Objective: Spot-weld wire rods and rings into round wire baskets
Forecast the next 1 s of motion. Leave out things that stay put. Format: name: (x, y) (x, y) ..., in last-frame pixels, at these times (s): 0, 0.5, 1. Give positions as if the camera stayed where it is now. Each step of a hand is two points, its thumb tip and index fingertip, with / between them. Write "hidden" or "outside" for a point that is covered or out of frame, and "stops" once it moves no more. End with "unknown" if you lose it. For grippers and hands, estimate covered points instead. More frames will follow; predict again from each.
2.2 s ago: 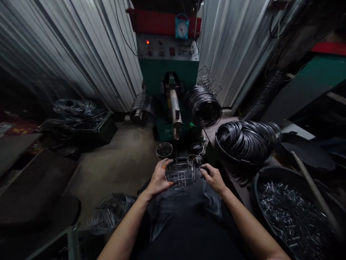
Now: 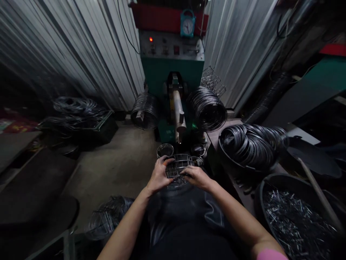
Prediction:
round wire basket: (179, 170) (180, 160) (178, 157)
left hand: (172, 177)/(173, 160) (175, 164)/(173, 150) (176, 159)/(173, 146)
right hand: (183, 177)/(179, 175) (182, 165)/(179, 163) (182, 158)/(180, 157)

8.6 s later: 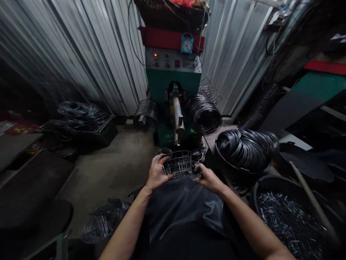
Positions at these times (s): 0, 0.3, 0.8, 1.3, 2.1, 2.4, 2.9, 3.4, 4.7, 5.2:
round wire basket: (178, 164) (179, 167) (178, 168) (177, 162) (177, 160) (178, 157) (177, 157) (177, 155) (175, 147) (175, 154)
handful of short wire rods: (197, 170) hidden hidden hidden hidden hidden hidden hidden (214, 175) hidden
left hand: (173, 173)/(169, 158) (176, 176)/(174, 160) (174, 174)/(172, 158) (172, 168)/(171, 153) (173, 164)/(175, 152) (173, 159)/(175, 147) (174, 158)/(175, 148) (173, 156)/(174, 145) (170, 154)/(164, 137) unknown
right hand: (194, 180)/(193, 172) (184, 169)/(183, 164) (183, 174)/(177, 170) (180, 168)/(176, 166) (181, 163)/(176, 161) (180, 158)/(177, 156) (181, 157)/(178, 156) (182, 153)/(178, 152) (214, 170)/(216, 169) unknown

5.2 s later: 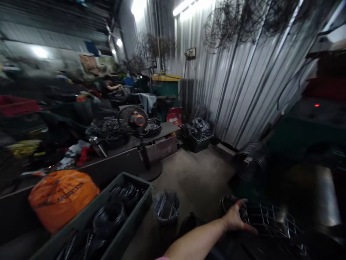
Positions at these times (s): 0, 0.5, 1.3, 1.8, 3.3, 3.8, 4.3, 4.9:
round wire basket: (274, 253) outside outside outside (280, 248) (269, 236) outside outside

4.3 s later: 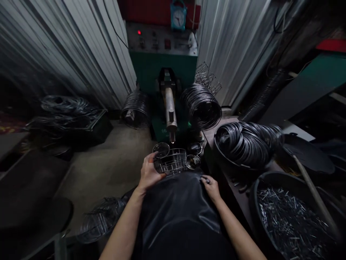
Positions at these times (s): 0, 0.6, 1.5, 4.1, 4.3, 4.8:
round wire basket: (171, 162) (176, 163) (173, 161) (168, 156) (173, 162) (172, 166)
handful of short wire rods: (207, 181) hidden hidden (201, 176) hidden hidden
left hand: (165, 171)/(157, 153) (173, 172)/(169, 154) (170, 166)/(167, 146) (164, 163)/(153, 145) (167, 170)/(164, 150) (169, 172)/(168, 156)
right hand: (203, 178)/(202, 177) (178, 168)/(177, 166) (178, 166)/(172, 164) (197, 175)/(195, 174) (185, 171)/(181, 166) (179, 170)/(173, 167)

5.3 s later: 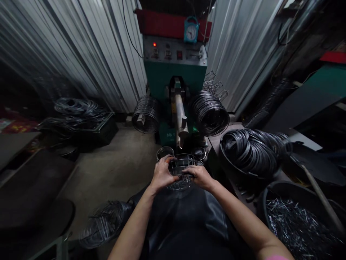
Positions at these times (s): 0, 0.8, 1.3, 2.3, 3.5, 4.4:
round wire basket: (181, 173) (179, 161) (180, 159) (175, 153) (180, 169) (182, 169)
left hand: (177, 176)/(176, 160) (176, 162)/(175, 149) (178, 156)/(174, 145) (171, 156)/(159, 143) unknown
right hand: (189, 177)/(180, 172) (186, 162)/(179, 159) (187, 157)/(185, 150) (207, 174)/(207, 173) (188, 180)/(188, 173) (188, 176)/(178, 171)

